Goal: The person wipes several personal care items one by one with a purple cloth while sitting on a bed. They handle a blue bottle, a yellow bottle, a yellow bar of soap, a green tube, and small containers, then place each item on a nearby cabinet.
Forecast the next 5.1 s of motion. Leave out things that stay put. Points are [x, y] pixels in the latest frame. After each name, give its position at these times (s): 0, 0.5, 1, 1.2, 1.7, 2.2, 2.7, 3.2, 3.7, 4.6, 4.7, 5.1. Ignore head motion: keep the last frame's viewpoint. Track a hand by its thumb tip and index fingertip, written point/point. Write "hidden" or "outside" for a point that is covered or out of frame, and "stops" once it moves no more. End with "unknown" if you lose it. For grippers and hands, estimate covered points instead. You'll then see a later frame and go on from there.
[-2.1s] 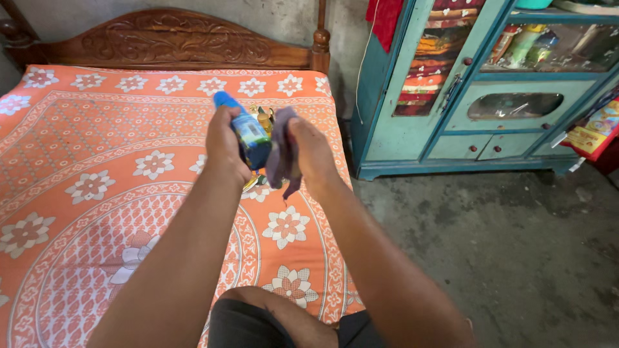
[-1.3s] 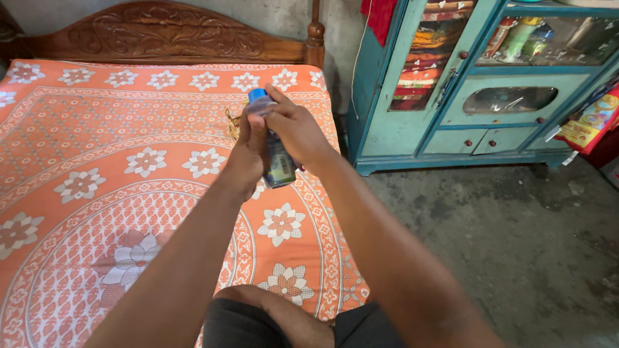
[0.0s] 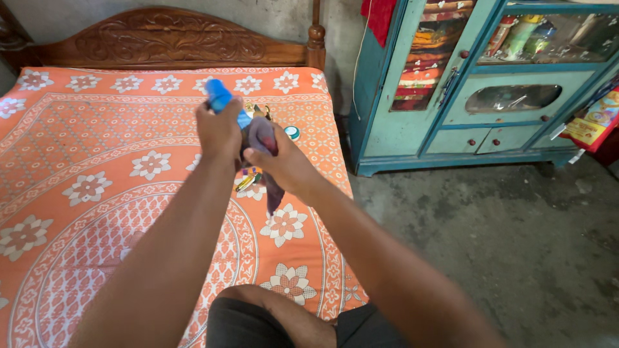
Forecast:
blue Comfort bottle: [234, 115] [258, 119] [280, 125] [318, 113] [351, 106] [353, 124] [342, 131] [315, 115] [280, 109] [278, 125] [288, 119] [287, 123]
purple cloth: [264, 155] [289, 173] [306, 149] [323, 130] [367, 94] [361, 76] [373, 112] [331, 124] [317, 154] [314, 153] [308, 165] [305, 161]
left hand: [237, 97]/[221, 99] [246, 80]/[248, 85] [275, 100]/[282, 105] [304, 88]/[323, 93] [346, 76]/[358, 81] [350, 84]/[373, 93] [367, 132]/[365, 110] [318, 93]/[324, 83] [260, 92]/[271, 101] [262, 96]/[276, 107] [279, 94]/[287, 105] [284, 106]/[270, 108]
right hand: [246, 152]/[251, 134] [296, 127]/[281, 131] [303, 149]/[313, 125] [326, 141]/[333, 113] [370, 99]/[377, 75] [359, 76]/[379, 51] [373, 68]/[365, 80] [343, 82]/[326, 85] [329, 115]/[312, 127] [333, 129]/[316, 126] [325, 128]/[304, 130] [298, 140]/[299, 130]

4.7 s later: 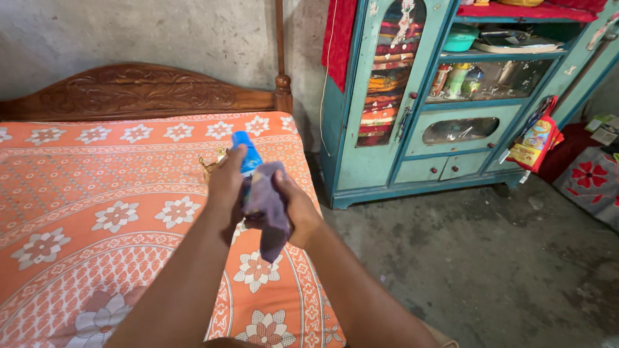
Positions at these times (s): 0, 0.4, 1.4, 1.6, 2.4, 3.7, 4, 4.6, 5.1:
blue Comfort bottle: [250, 166] [250, 169] [209, 159] [206, 156] [256, 182] [253, 185] [235, 181] [242, 198] [233, 211]
purple cloth: [268, 207] [265, 204] [249, 211] [250, 213] [271, 187] [276, 222] [275, 198] [244, 171] [249, 162]
left hand: [240, 145]/[249, 153] [246, 154]/[233, 156] [216, 150]/[198, 147] [221, 144]/[193, 142] [257, 164]/[261, 154] [248, 158]/[262, 171] [230, 154]/[235, 159] [233, 169]/[244, 174] [255, 181]/[249, 192]
right hand: [281, 173]/[263, 175] [259, 185]/[260, 176] [256, 181]/[239, 191] [249, 195]/[242, 203] [272, 169]/[262, 165] [275, 177]/[248, 196] [272, 181]/[266, 185] [244, 184]/[253, 158] [249, 157]/[246, 164]

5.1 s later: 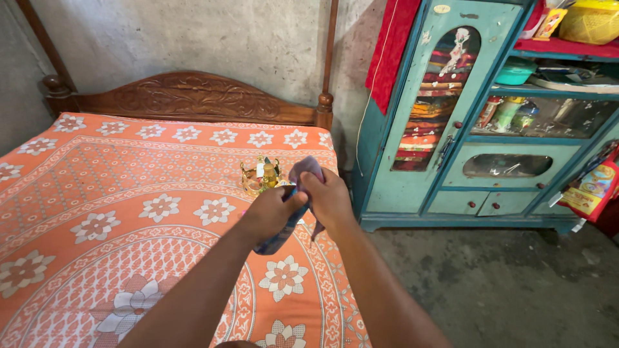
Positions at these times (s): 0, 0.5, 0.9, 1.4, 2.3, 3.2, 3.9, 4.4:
blue Comfort bottle: [281, 222] [285, 224] [271, 185] [238, 172] [304, 176] [357, 109] outside outside
purple cloth: [308, 179] [316, 188] [285, 208] [279, 215] [260, 290] hidden hidden hidden
left hand: [307, 196]/[297, 206] [300, 198]/[301, 208] [259, 161]/[276, 175] [209, 157]/[226, 156] [291, 134]/[302, 146] [359, 98]/[356, 102] outside/[529, 1] outside
right hand: [305, 173]/[300, 179] [315, 171]/[311, 170] [286, 195]/[280, 189] [281, 200]/[276, 212] [298, 197]/[299, 178] [354, 122]/[358, 108] [528, 16]/[528, 12] outside

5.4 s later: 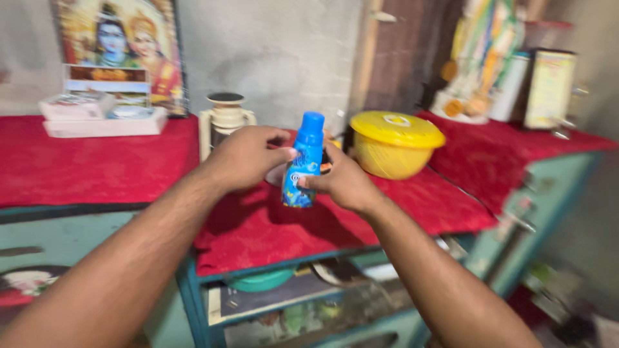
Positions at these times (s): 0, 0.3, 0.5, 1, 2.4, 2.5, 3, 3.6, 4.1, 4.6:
blue Comfort bottle: [305, 162] [284, 165] [256, 168] [248, 164] [211, 190] [211, 190] [211, 190] [211, 190] hidden hidden
left hand: [291, 156]/[292, 144] [235, 143]/[227, 135] [229, 149]/[219, 140] [238, 154]/[231, 142] [241, 156]/[236, 156] [237, 165]/[232, 168] [169, 300]/[187, 272] unknown
right hand: [303, 183]/[306, 152] [273, 180]/[273, 160] [250, 184]/[250, 165] [246, 183]/[242, 164] [269, 194]/[273, 182] [266, 203]/[272, 190] outside/[224, 345] unknown

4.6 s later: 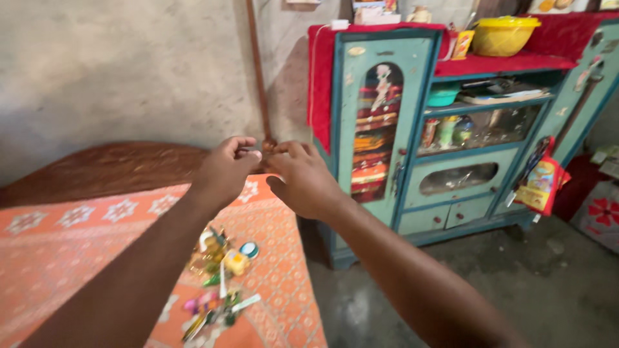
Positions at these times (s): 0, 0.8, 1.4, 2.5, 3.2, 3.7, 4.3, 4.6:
purple cloth: hidden outside outside outside outside outside outside [191, 316]
yellow bottle with gold cap: [213, 247] [213, 247] [213, 247] [205, 262] [195, 303] [195, 296] [174, 297] [160, 284]
pile of toiletries with gold basket: [217, 276] [217, 276] [217, 276] [201, 293] [182, 332] stops
left hand: [258, 152]/[255, 142] [138, 257]/[138, 243] [193, 269]/[188, 261] [196, 288]/[194, 287] [181, 310]/[182, 316] [198, 303]/[184, 301] [167, 290]/[147, 283] [145, 272]/[135, 273]
right hand: [269, 184]/[263, 164] [183, 269]/[181, 253] [232, 272]/[235, 263] [226, 299]/[233, 276] [216, 326]/[226, 294] [203, 328]/[207, 309] outside [192, 308]/[201, 308]

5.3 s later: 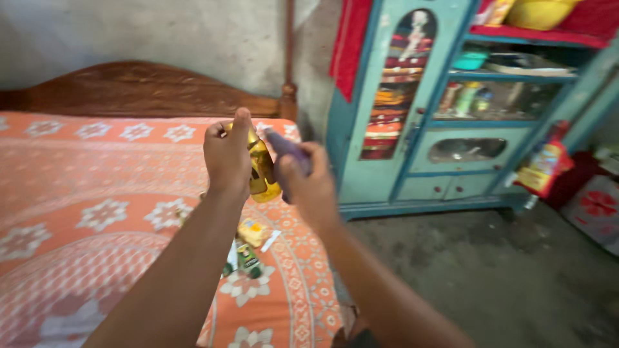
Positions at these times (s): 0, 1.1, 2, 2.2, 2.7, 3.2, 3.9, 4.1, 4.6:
purple cloth: [288, 159] [301, 225] [309, 205] [309, 205] [304, 238] [324, 219] [300, 222] [310, 223] [310, 232]
yellow bottle with gold cap: [259, 166] [295, 178] [301, 176] [301, 178] [301, 192] [302, 192] [278, 201] [280, 203] [287, 195]
left hand: [244, 111]/[241, 126] [284, 120]/[300, 143] [302, 164]/[307, 158] [301, 164]/[307, 158] [273, 171]/[305, 173] [305, 199]/[309, 183] [260, 196]/[282, 191] [263, 200]/[281, 197] [274, 193]/[281, 194]
right hand: [286, 161]/[301, 149] [317, 170]/[297, 164] [315, 173]/[316, 156] [313, 177]/[319, 159] [320, 179]/[306, 173] [324, 177]/[317, 183] [290, 214]/[301, 188] [302, 205]/[306, 196] [304, 217]/[312, 188]

